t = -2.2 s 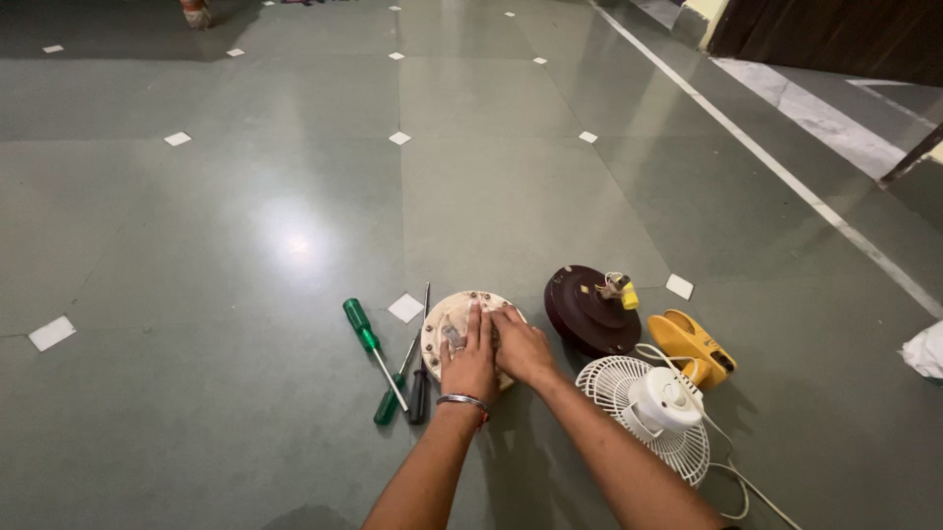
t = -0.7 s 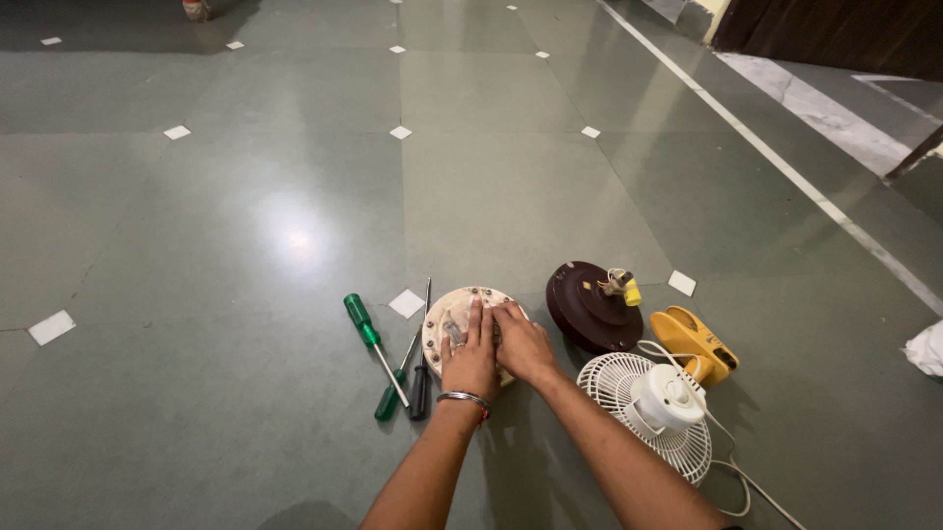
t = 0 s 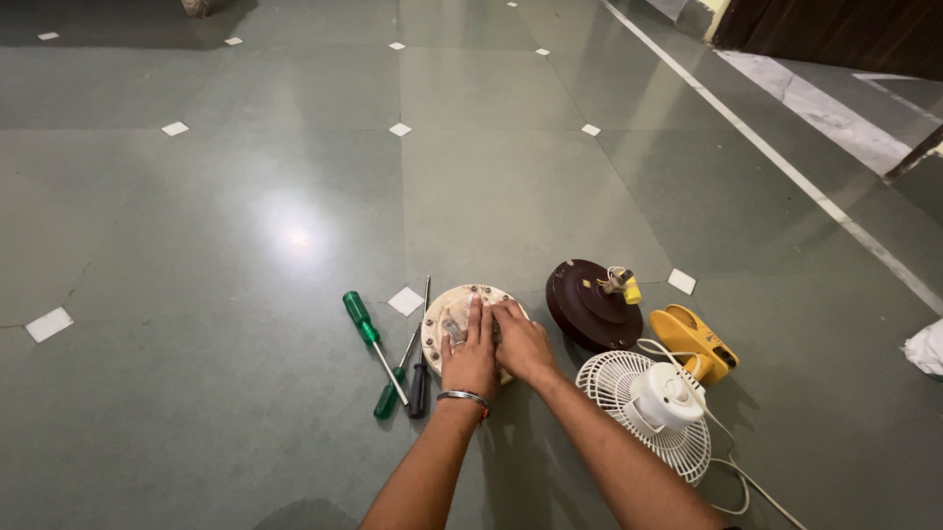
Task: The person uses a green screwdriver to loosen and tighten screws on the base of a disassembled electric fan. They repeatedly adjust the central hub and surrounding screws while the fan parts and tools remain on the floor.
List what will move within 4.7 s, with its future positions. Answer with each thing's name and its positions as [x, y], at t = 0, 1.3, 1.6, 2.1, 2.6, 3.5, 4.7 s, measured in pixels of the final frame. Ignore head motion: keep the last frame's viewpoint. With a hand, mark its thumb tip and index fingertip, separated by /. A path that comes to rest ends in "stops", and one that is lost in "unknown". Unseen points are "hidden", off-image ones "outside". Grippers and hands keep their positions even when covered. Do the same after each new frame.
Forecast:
large green screwdriver: [370, 334] [370, 334] [370, 334] [373, 335] [385, 323] [571, 314] [586, 327]
left hand: [491, 358]/[487, 301] [488, 361]/[486, 304] [483, 366]/[480, 309] [407, 386]/[381, 358] [378, 368]/[371, 349] [492, 324]/[483, 303] [491, 345]/[488, 303]
right hand: [503, 340]/[493, 309] [504, 343]/[493, 310] [501, 347]/[492, 306] [493, 347]/[495, 304] [462, 346]/[467, 292] [567, 319]/[571, 314] [576, 344]/[583, 340]

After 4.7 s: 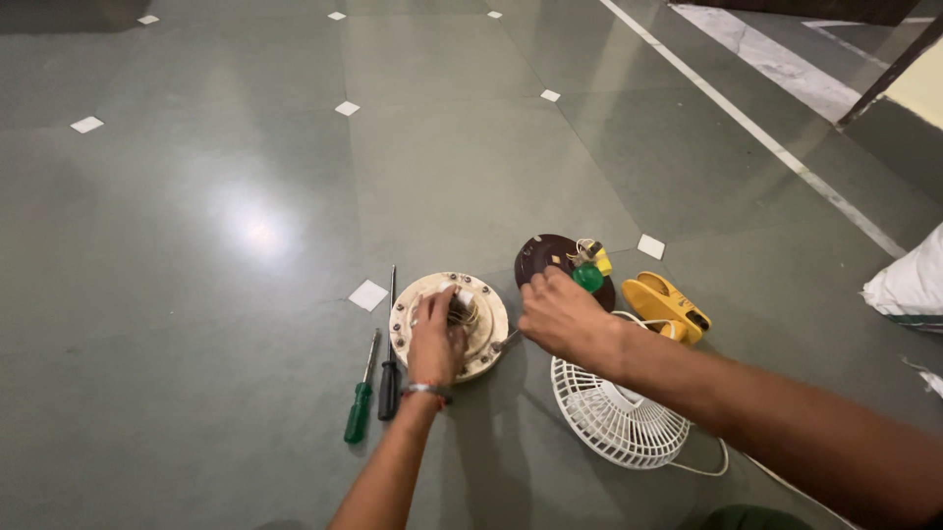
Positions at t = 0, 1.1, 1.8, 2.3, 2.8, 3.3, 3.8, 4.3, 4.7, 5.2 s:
large green screwdriver: [553, 305] [527, 328] [500, 310] [477, 313] [472, 316] [475, 317] [475, 317] [468, 322] stops
left hand: [459, 331]/[452, 288] [499, 350]/[494, 345] [473, 361]/[448, 297] [448, 386]/[426, 327] [443, 384]/[430, 335] [443, 381]/[433, 334] [447, 380]/[438, 336] [450, 384]/[447, 335] [455, 375]/[453, 335] [480, 347]/[479, 334]
right hand: [544, 322]/[552, 318] [500, 281]/[513, 259] [520, 259]/[528, 250] [479, 267]/[487, 257] [469, 273]/[475, 265] [467, 277]/[473, 269] [474, 267]/[475, 258] [445, 281]/[476, 270] [456, 306]/[459, 292] [464, 308]/[455, 285]

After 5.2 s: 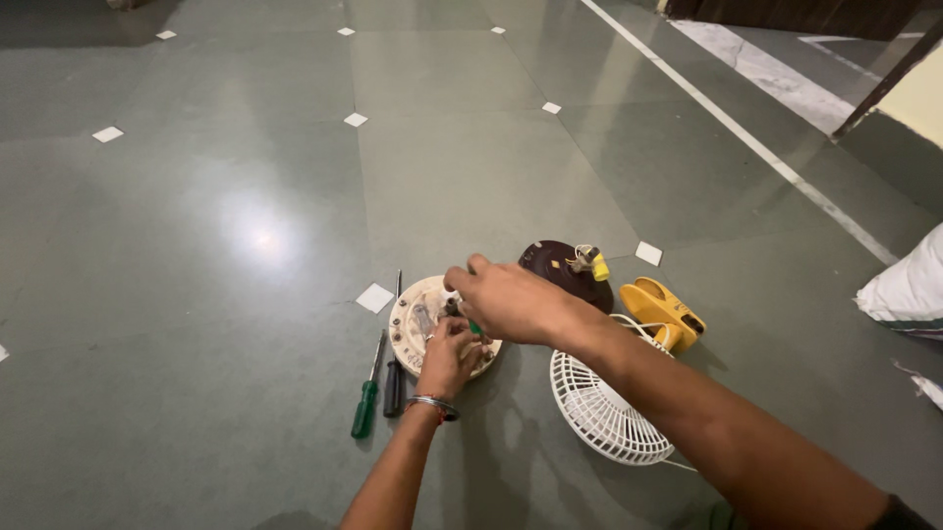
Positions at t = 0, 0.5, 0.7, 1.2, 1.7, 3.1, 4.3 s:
large green screwdriver: [476, 327] [492, 314] [489, 319] [491, 324] [491, 306] [516, 393] [514, 394]
small green screwdriver: [370, 387] [370, 387] [370, 387] [370, 387] [370, 387] [372, 386] [489, 317]
left hand: [482, 350]/[481, 337] [488, 351]/[481, 341] [491, 352]/[489, 335] [492, 356]/[483, 345] [475, 352]/[480, 341] [380, 394]/[362, 377] [478, 312]/[475, 326]
right hand: [467, 308]/[459, 286] [483, 275]/[502, 258] [477, 277]/[492, 260] [489, 309]/[485, 290] [491, 282]/[495, 247] [487, 450]/[476, 443] [498, 333]/[494, 315]

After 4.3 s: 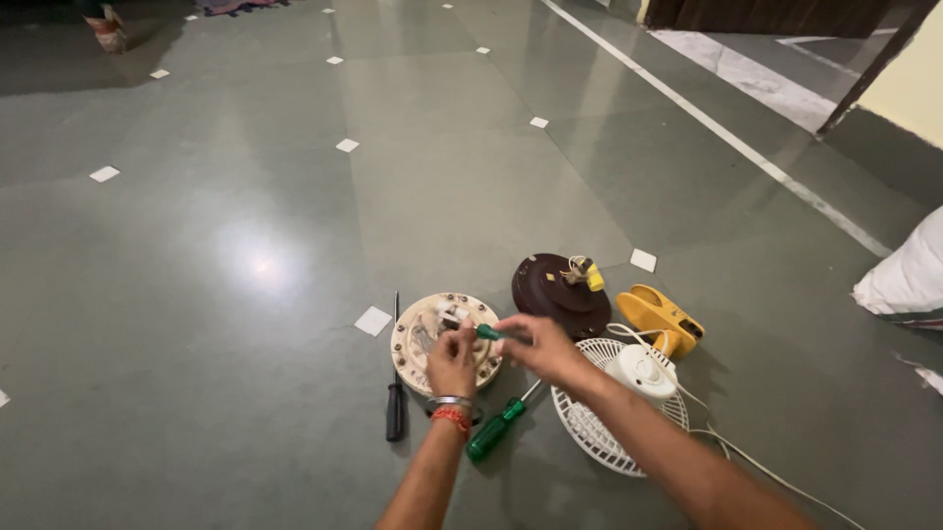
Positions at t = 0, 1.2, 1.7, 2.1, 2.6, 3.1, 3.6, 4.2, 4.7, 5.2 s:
small green screwdriver: [483, 331] [505, 341] [504, 343] [503, 339] [505, 337] hidden hidden hidden [508, 330] [495, 324]
left hand: [474, 326]/[473, 340] [467, 401]/[444, 343] [470, 400]/[446, 345] [472, 399]/[446, 347] [468, 405]/[425, 332] [467, 405]/[429, 332] [454, 404]/[431, 338] [460, 401]/[432, 340] [458, 401]/[432, 339] [463, 368]/[435, 337]
right hand: [494, 347]/[490, 329] [510, 336]/[524, 330] [506, 327]/[522, 327] [502, 324]/[518, 322] [507, 332]/[518, 322] [508, 327]/[512, 314] [517, 323]/[515, 312] [513, 321]/[510, 310] [525, 321]/[505, 320] [513, 314]/[497, 302]

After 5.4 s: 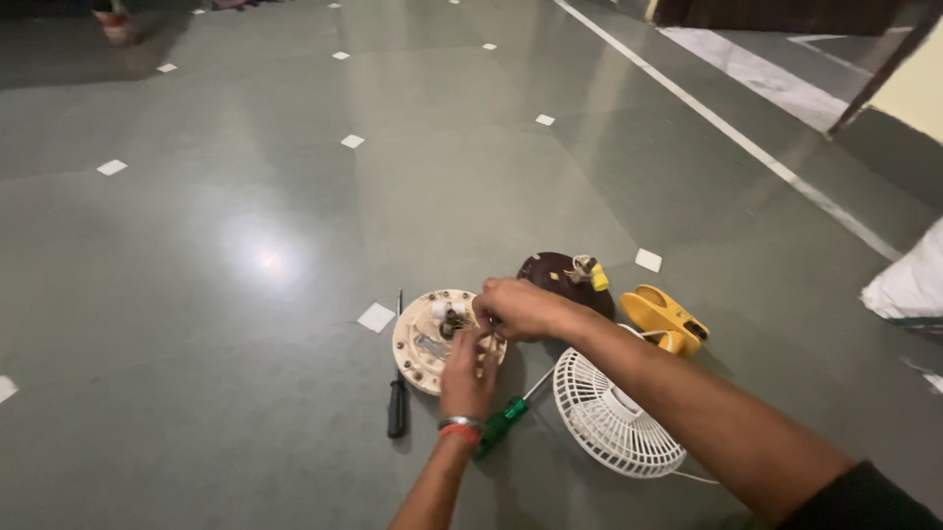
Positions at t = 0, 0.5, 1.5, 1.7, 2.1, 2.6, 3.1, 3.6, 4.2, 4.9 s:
left hand: [493, 354]/[483, 335] [501, 333]/[486, 333] [499, 336]/[488, 323] [497, 337]/[492, 334] [502, 335]/[488, 339] [491, 339]/[487, 325] [495, 341]/[488, 337] stops
right hand: [502, 332]/[488, 325] [480, 307]/[490, 288] [491, 303]/[494, 284] [488, 303]/[485, 292] [483, 301]/[497, 281] [484, 302]/[489, 286] [486, 307]/[496, 293] [487, 306]/[497, 288] [487, 307]/[496, 292] [488, 315]/[490, 284]

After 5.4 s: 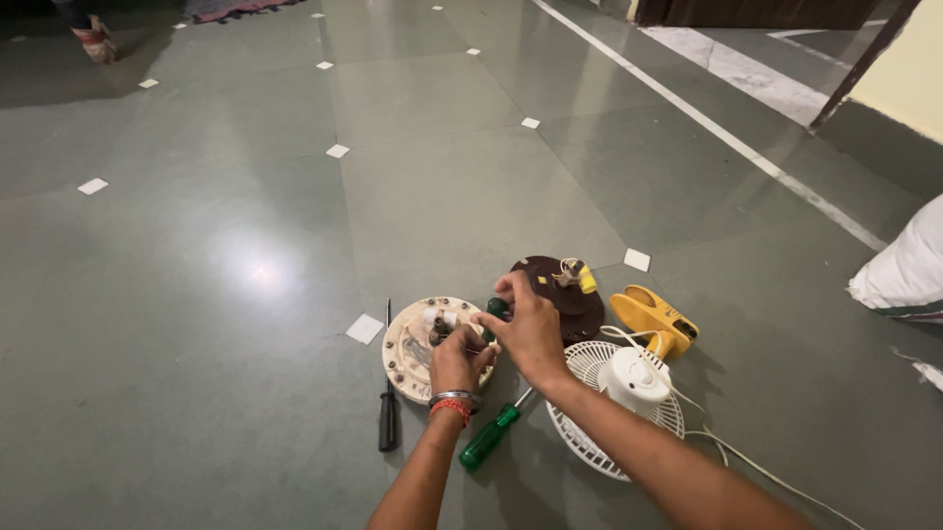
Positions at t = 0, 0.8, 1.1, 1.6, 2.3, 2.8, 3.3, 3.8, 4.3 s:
right hand: [475, 315]/[502, 288] [478, 327]/[490, 302] [478, 321]/[481, 292] [468, 321]/[482, 300] [488, 317]/[480, 306] [478, 322]/[493, 296] [480, 323]/[483, 296] [466, 325]/[478, 304] [478, 317]/[481, 294]

